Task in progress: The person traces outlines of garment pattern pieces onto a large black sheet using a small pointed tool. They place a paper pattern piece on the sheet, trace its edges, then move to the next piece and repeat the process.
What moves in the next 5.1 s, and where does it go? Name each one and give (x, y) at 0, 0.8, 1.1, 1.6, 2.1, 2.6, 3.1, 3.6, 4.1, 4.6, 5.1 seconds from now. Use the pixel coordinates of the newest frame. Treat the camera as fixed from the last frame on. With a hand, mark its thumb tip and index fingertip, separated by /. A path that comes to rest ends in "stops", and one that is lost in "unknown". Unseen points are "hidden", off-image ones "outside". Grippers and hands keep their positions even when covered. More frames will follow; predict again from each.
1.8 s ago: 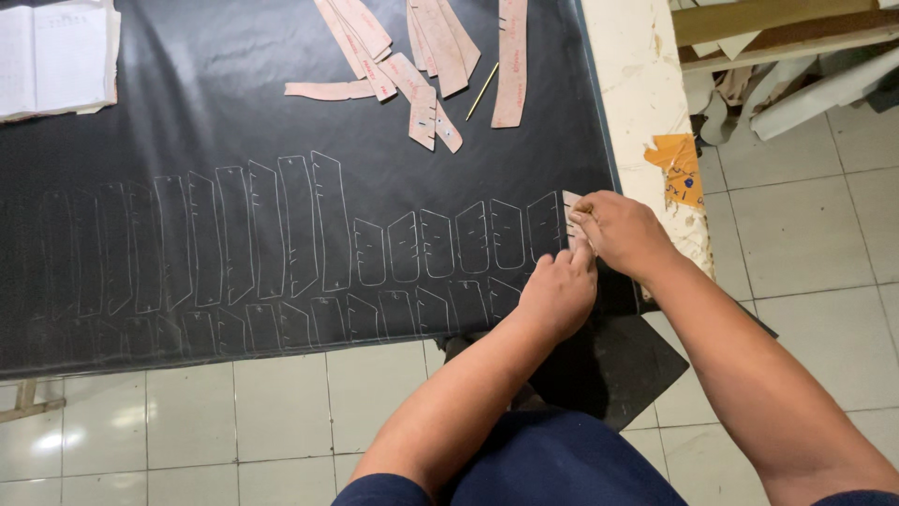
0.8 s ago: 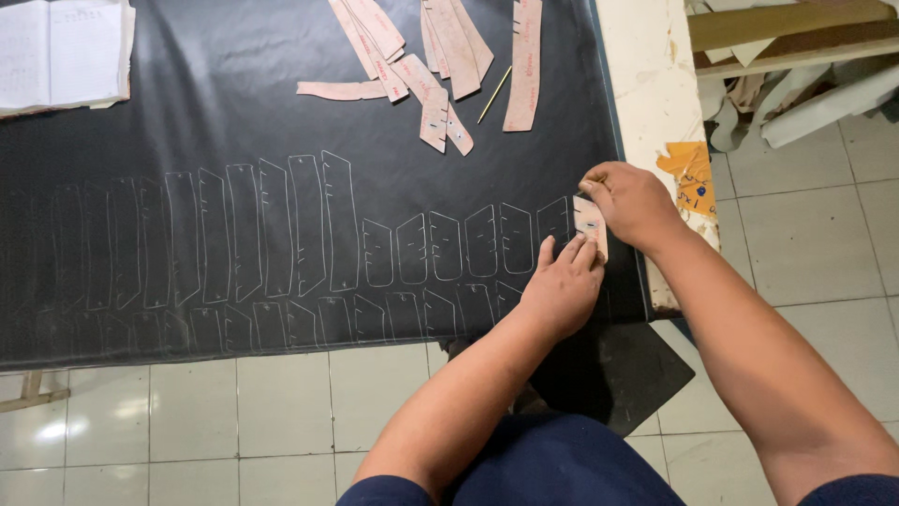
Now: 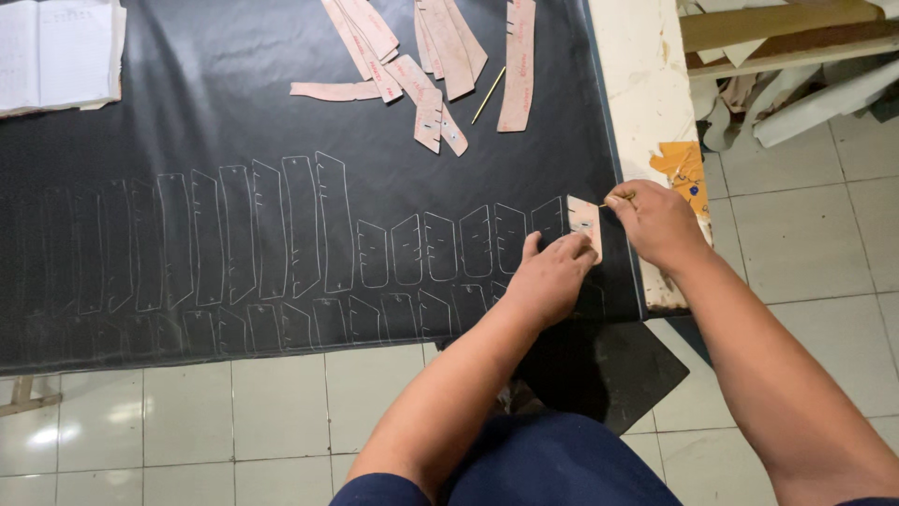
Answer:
small notched pink pattern piece: (584, 228) (584, 228) (584, 227) (584, 231) (584, 231) (587, 226) (490, 213) (391, 200) (384, 195) stops
thin gold tracing pen: (614, 200) (600, 266) (601, 271) (612, 232) (613, 224) (532, 227) (458, 229) hidden hidden hidden hidden
left hand: (573, 275)/(593, 255) (552, 265)/(588, 249) (553, 266)/(588, 249) (559, 263)/(590, 249) (560, 265)/(588, 251) (475, 289)/(480, 250) (365, 253)/(364, 238) (370, 228)/(370, 199) (358, 218)/(366, 199) (352, 215)/(364, 195) (351, 218)/(364, 196)
right hand: (610, 199)/(614, 197) (600, 272)/(599, 262) (596, 275)/(595, 267) (620, 237)/(619, 230) (610, 226)/(609, 223) (580, 256)/(615, 226) (476, 227)/(473, 219) (395, 223)/(415, 201) (405, 222)/(398, 188) (397, 219)/(393, 185) (397, 220)/(393, 186)

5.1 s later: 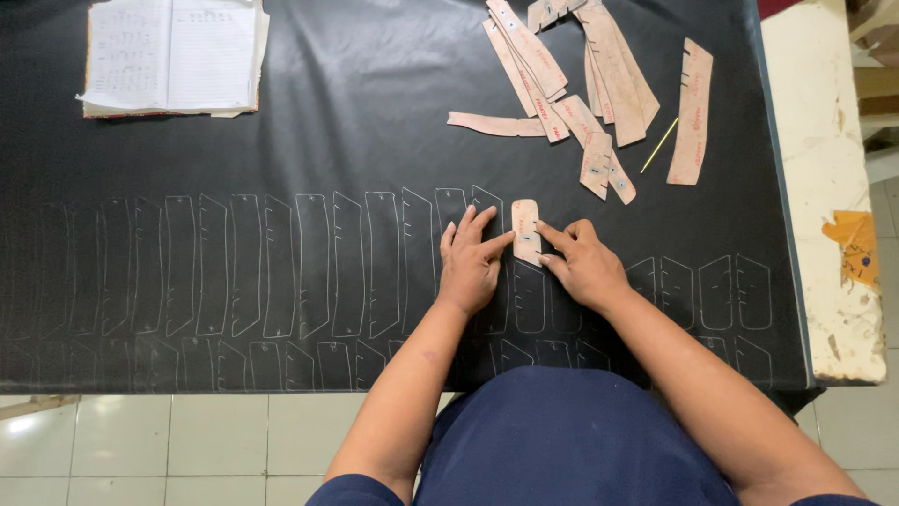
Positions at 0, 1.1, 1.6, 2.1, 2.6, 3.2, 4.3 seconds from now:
thin gold tracing pen: hidden hidden hidden hidden (545, 202) (550, 230) (544, 253)
left hand: (496, 255)/(513, 234) (525, 268)/(527, 246) (536, 278)/(525, 245) (532, 275)/(530, 243) (526, 278)/(532, 245) (522, 276)/(531, 245) (510, 250)/(530, 247)
right hand: (544, 261)/(540, 226) (544, 222)/(540, 211) (508, 232)/(511, 232) (510, 195)/(514, 193) (541, 203)/(544, 200) (547, 234)/(549, 229) (548, 257)/(547, 252)

